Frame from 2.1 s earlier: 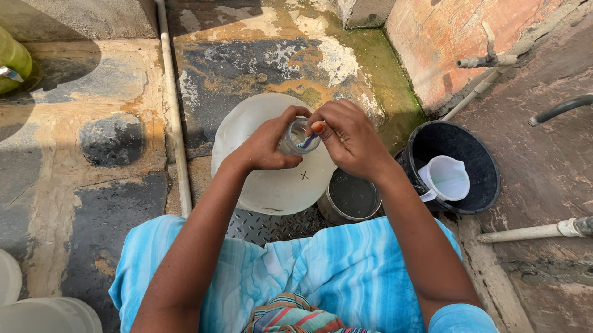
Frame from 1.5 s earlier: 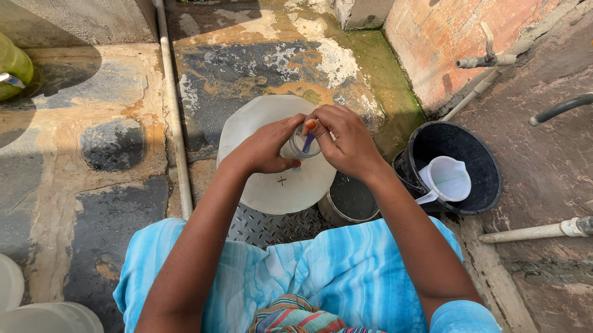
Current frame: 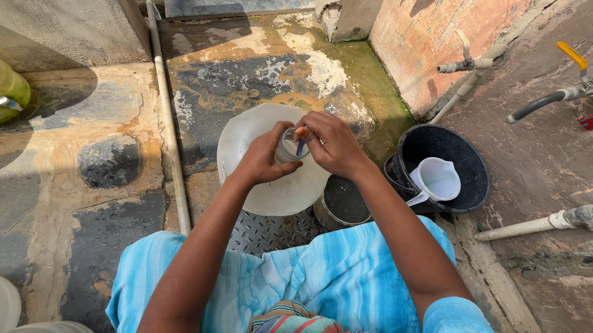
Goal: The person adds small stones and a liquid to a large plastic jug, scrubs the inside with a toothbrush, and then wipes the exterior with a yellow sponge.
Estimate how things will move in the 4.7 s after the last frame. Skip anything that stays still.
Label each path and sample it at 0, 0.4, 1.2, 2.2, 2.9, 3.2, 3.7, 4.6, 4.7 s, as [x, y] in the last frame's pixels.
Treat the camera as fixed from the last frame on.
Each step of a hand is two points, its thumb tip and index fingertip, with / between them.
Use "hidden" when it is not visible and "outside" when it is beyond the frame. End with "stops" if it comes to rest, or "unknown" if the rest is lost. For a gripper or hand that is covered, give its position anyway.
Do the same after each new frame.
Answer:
teal and purple toothbrush: [302, 142] [313, 144] [317, 145] [313, 146] [329, 143] [307, 150] [305, 155] [330, 141] [314, 145]
left hand: [299, 165]/[293, 128] [294, 175]/[297, 140] [309, 168]/[296, 131] [298, 174]/[300, 136] [294, 172]/[297, 135] [296, 175]/[300, 138] [296, 178]/[303, 144] [304, 162]/[294, 127] [304, 164]/[297, 128]
right hand: [296, 128]/[301, 131] [316, 130]/[319, 139] [318, 133]/[320, 137] [313, 131]/[314, 136] [350, 134]/[341, 139] [307, 136]/[308, 141] [308, 143]/[310, 146] [340, 129]/[336, 137] [321, 128]/[319, 137]

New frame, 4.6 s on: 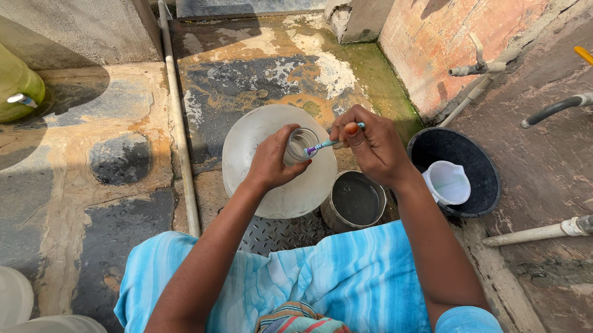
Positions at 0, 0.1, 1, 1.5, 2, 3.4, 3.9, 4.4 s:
teal and purple toothbrush: [334, 142] [318, 146] [342, 147] [335, 146] [336, 148] [325, 150] [324, 150] [331, 146]
left hand: [308, 162]/[299, 127] [308, 165]/[301, 129] [304, 181]/[308, 146] [315, 168]/[307, 132] [315, 178]/[319, 141] [318, 176]/[315, 136] [316, 172]/[312, 138] [316, 174]/[314, 142]
right hand: [344, 130]/[340, 138] [325, 129]/[323, 138] [354, 130]/[351, 143] [345, 132]/[345, 141] [345, 133]/[343, 143] [331, 134]/[330, 143] [331, 135]/[331, 144] [342, 127]/[341, 140]

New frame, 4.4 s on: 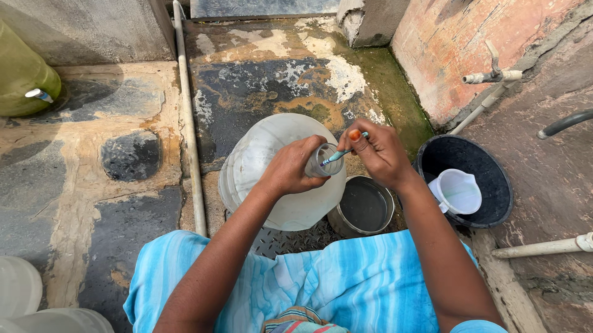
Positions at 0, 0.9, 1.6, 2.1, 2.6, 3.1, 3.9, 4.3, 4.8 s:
teal and purple toothbrush: [342, 153] [353, 151] [360, 152] [364, 153] [378, 147] [372, 147] [339, 157] [353, 156] [357, 157]
right hand: [354, 134]/[352, 146] [370, 132]/[364, 145] [378, 136]/[373, 149] [378, 139]/[374, 153] [408, 124]/[397, 144] [398, 125]/[390, 145] [348, 142]/[347, 152] [364, 151]/[369, 160] [370, 155]/[376, 162]

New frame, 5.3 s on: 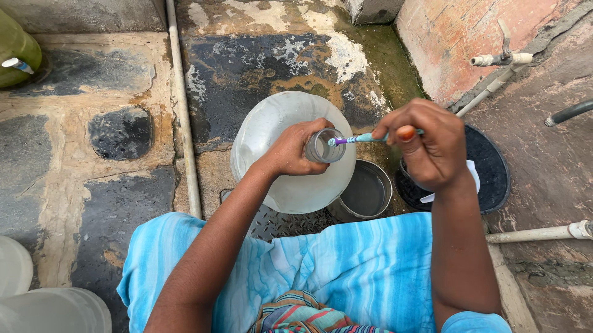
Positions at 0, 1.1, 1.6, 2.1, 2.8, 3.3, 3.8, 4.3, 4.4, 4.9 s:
large clear plastic jug: [293, 153] [272, 129] [268, 107] [261, 147] [230, 186] [230, 193] [236, 185] [237, 159] [233, 156] [237, 156]
teal and purple toothbrush: [372, 137] [363, 193] stops
yellow sponge: hidden hidden [330, 171] [313, 160] [265, 129] [253, 161] [259, 111] [251, 96] [252, 108] [245, 103]
left hand: [324, 166]/[330, 136] [306, 127]/[293, 93] [294, 115]/[280, 83] [304, 135]/[294, 100] [244, 141]/[228, 127] [222, 157]/[209, 142] [207, 138]/[199, 131] [184, 113]/[174, 112] [181, 109]/[171, 108] [196, 107]/[183, 105]
right hand: [394, 131]/[393, 140] [315, 173]/[320, 168] [307, 175]/[311, 172] [331, 142]/[336, 141] [256, 162]/[256, 135] [247, 194]/[238, 154] [266, 114]/[255, 103] [261, 97]/[247, 84] [248, 135]/[246, 103] [228, 138]/[230, 102]

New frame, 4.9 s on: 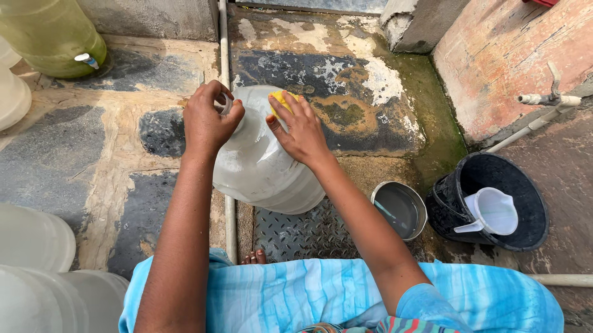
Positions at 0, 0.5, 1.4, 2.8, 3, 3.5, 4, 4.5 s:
large clear plastic jug: [269, 153] [261, 154] [246, 151] [233, 149] [245, 160] [250, 162] [264, 159] [269, 154]
yellow sponge: [283, 104] [300, 128] [299, 142] [323, 181] [337, 174] [282, 140] [305, 147] [343, 163]
left hand: [238, 103]/[227, 100] [211, 114]/[202, 105] [174, 105]/[167, 105] [155, 105]/[151, 104] [156, 118]/[151, 117] [165, 121]/[160, 116] [180, 112]/[170, 116] [202, 122]/[186, 118]
right hand: [263, 134]/[268, 102] [306, 147]/[302, 121] [304, 158]/[297, 139] [342, 171]/[313, 179] [354, 166]/[336, 173] [294, 164]/[290, 138] [301, 169]/[306, 144] [335, 163]/[337, 152]

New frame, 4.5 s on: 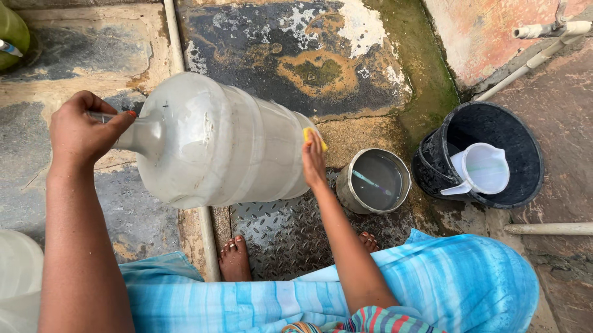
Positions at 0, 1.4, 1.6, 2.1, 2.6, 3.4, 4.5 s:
large clear plastic jug: [225, 143] [229, 144] [234, 138] [234, 139] [222, 141] [219, 143] [247, 137]
yellow sponge: [314, 140] [315, 137] [245, 131] [328, 137] [314, 126] [253, 131] [280, 110]
left hand: [131, 119]/[110, 117] [147, 117]/[128, 115] [149, 114]/[131, 111] [142, 117]/[123, 114] [124, 119]/[105, 119] [114, 114]/[95, 120] [185, 108]/[156, 98]
right hand: [304, 143]/[309, 126] [313, 134]/[314, 124] [248, 176]/[249, 131] [328, 138]/[330, 130] [312, 126]/[314, 115] [260, 165]/[262, 125] [287, 130]/[288, 102]

